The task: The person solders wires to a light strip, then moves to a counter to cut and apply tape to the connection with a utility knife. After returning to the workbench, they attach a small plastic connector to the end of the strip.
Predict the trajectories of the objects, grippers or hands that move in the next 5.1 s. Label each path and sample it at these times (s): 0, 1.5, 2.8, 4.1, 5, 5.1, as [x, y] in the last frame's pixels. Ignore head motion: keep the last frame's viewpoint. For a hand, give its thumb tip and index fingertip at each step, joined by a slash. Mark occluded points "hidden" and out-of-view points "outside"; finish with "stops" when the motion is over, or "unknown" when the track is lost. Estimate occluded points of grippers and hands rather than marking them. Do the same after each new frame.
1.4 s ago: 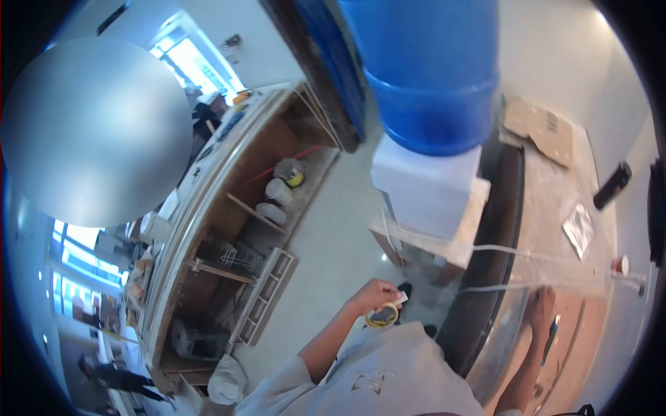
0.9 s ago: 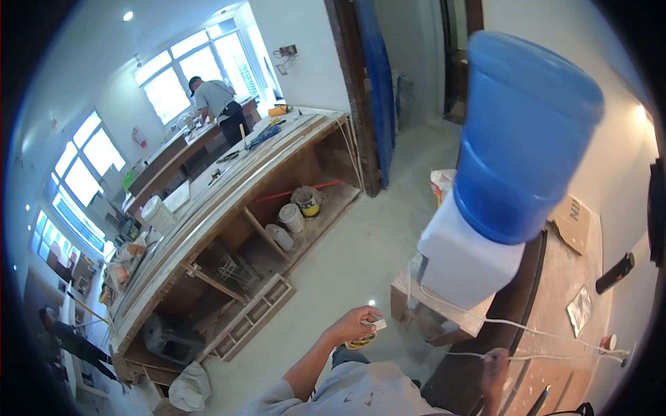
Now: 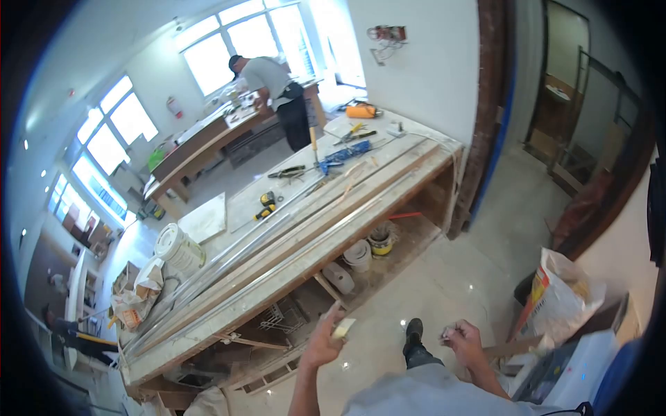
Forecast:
roll of masking tape: [341, 329] [290, 189] stops
orange LED light strip with wire leads: [281, 243] [281, 243] [300, 249] [299, 263] stops
small piece of masking tape: [446, 335] [350, 153] [361, 154] [352, 176] stops
left hand: [342, 336]/[337, 301] [338, 167]/[331, 159] [352, 162]/[353, 163] [349, 178]/[351, 179] stops
right hand: [449, 327]/[449, 329] [350, 155]/[350, 156] [362, 154]/[360, 154] [355, 173]/[357, 176] stops

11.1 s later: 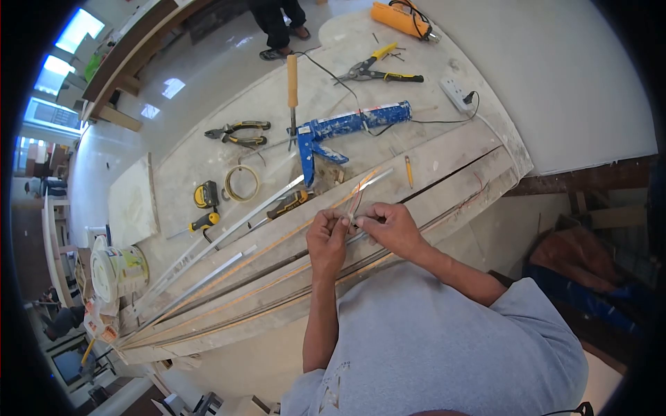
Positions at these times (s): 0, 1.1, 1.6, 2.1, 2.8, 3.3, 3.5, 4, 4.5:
orange LED light strip with wire leads: [253, 294] [251, 298] [249, 298] [259, 292] [264, 284] stops
small piece of masking tape: [352, 220] [353, 217] [355, 220] [368, 229] [364, 224] [363, 223] [364, 223] [366, 224] hidden
left hand: [346, 215]/[345, 213] [350, 216]/[352, 211] [352, 221]/[351, 220] [358, 234]/[360, 229] [361, 231]/[358, 227] stops
right hand: [360, 218]/[361, 220] [358, 214]/[360, 219] [360, 215]/[359, 214] [393, 189]/[385, 182] [375, 221]/[371, 218] [373, 217]/[368, 214] stops

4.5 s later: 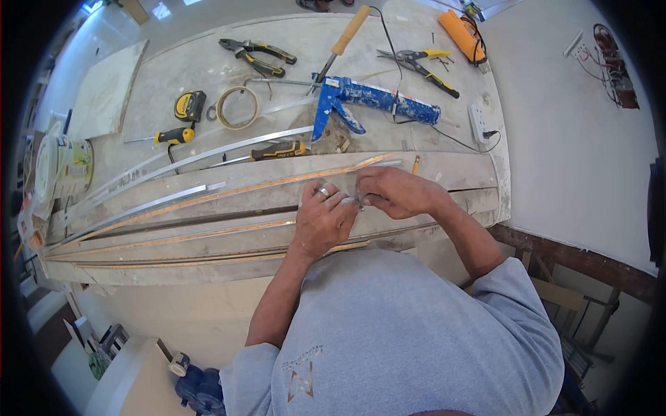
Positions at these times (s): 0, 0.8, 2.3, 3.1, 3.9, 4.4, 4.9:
orange LED light strip with wire leads: [224, 232] [219, 244] [217, 251] [220, 251] [221, 250] [214, 249] [212, 254]
left hand: [354, 207]/[352, 204] [355, 203]/[356, 198] [350, 187]/[348, 186] stops

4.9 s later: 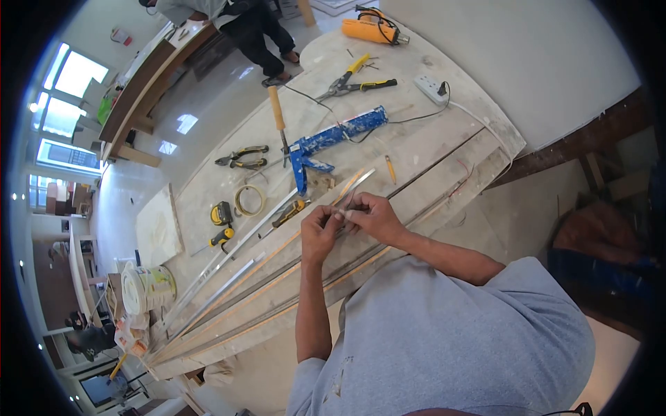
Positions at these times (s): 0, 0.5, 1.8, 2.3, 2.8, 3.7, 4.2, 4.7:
orange LED light strip with wire leads: [262, 297] [257, 304] [251, 301] [253, 301] [253, 298] [271, 285] stops
left hand: [338, 211]/[339, 211] [336, 214]/[339, 212] [338, 211]/[339, 209] [338, 212]/[339, 211] [341, 213]/[341, 212] [339, 351]/[332, 348] outside outside
right hand: [348, 210]/[348, 210] [347, 211]/[348, 211] [343, 209]/[345, 211] [347, 207]/[348, 210] [346, 209]/[345, 206] [388, 292]/[379, 288] [363, 393]/[362, 389] outside

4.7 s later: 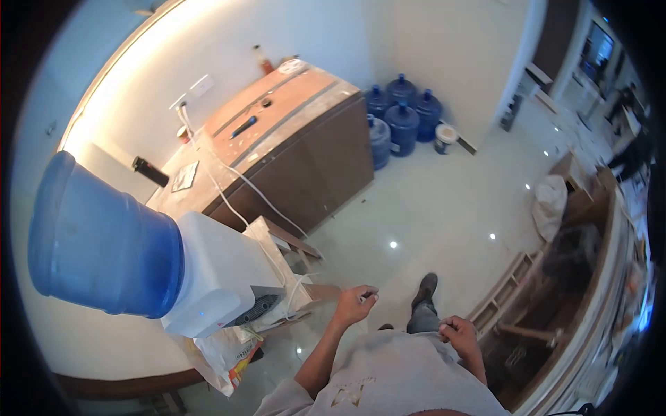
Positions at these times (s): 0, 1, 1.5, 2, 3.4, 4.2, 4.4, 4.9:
roll of masking tape: hidden hidden hidden hidden outside outside outside [379, 257]
left hand: [376, 293]/[376, 288] [309, 135]/[308, 136] outside/[316, 10] [545, 314]/[476, 385] outside outside outside [380, 253]/[362, 251]
right hand: [443, 324]/[440, 322] [365, 148]/[366, 152] [341, 158]/[343, 161] [400, 285]/[398, 281] outside outside outside [374, 249]/[371, 245]

